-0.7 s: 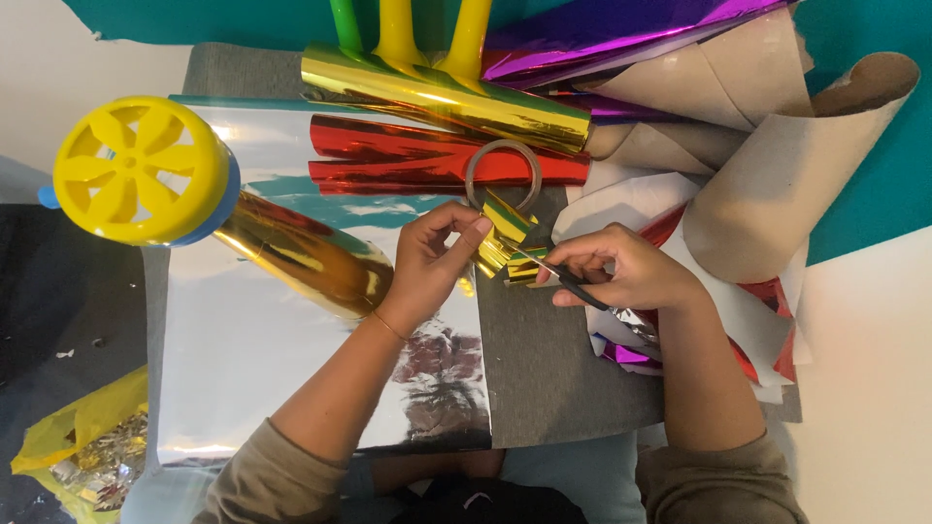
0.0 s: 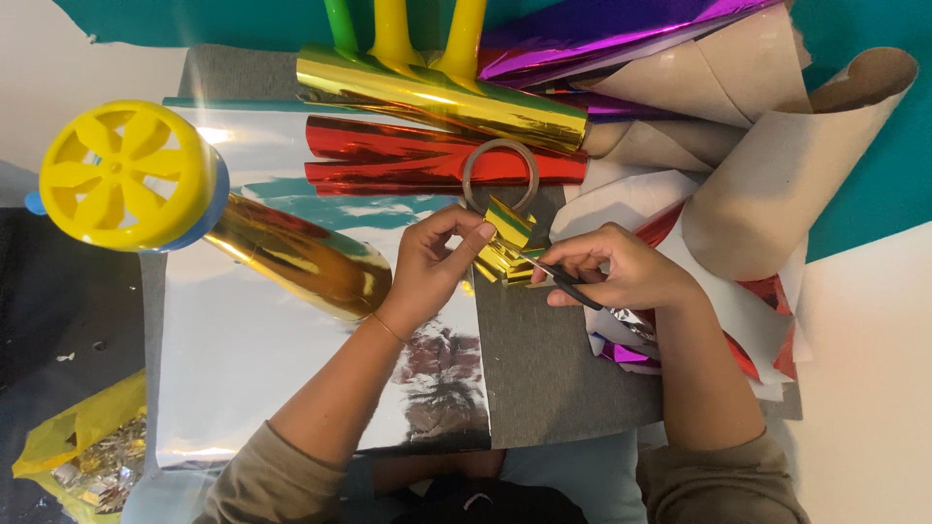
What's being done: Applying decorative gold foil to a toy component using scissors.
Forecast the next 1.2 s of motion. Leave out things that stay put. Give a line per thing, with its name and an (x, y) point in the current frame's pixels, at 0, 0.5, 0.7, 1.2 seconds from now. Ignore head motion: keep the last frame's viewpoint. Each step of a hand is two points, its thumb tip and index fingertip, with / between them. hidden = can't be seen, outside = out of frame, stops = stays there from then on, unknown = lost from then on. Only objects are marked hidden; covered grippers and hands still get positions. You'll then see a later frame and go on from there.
small gold foil piece: (502, 237) (492, 221) (487, 220) (497, 230)
left hand: (492, 231)/(493, 236) (472, 215)/(478, 225) (471, 214)/(474, 227) (483, 223)/(486, 233)

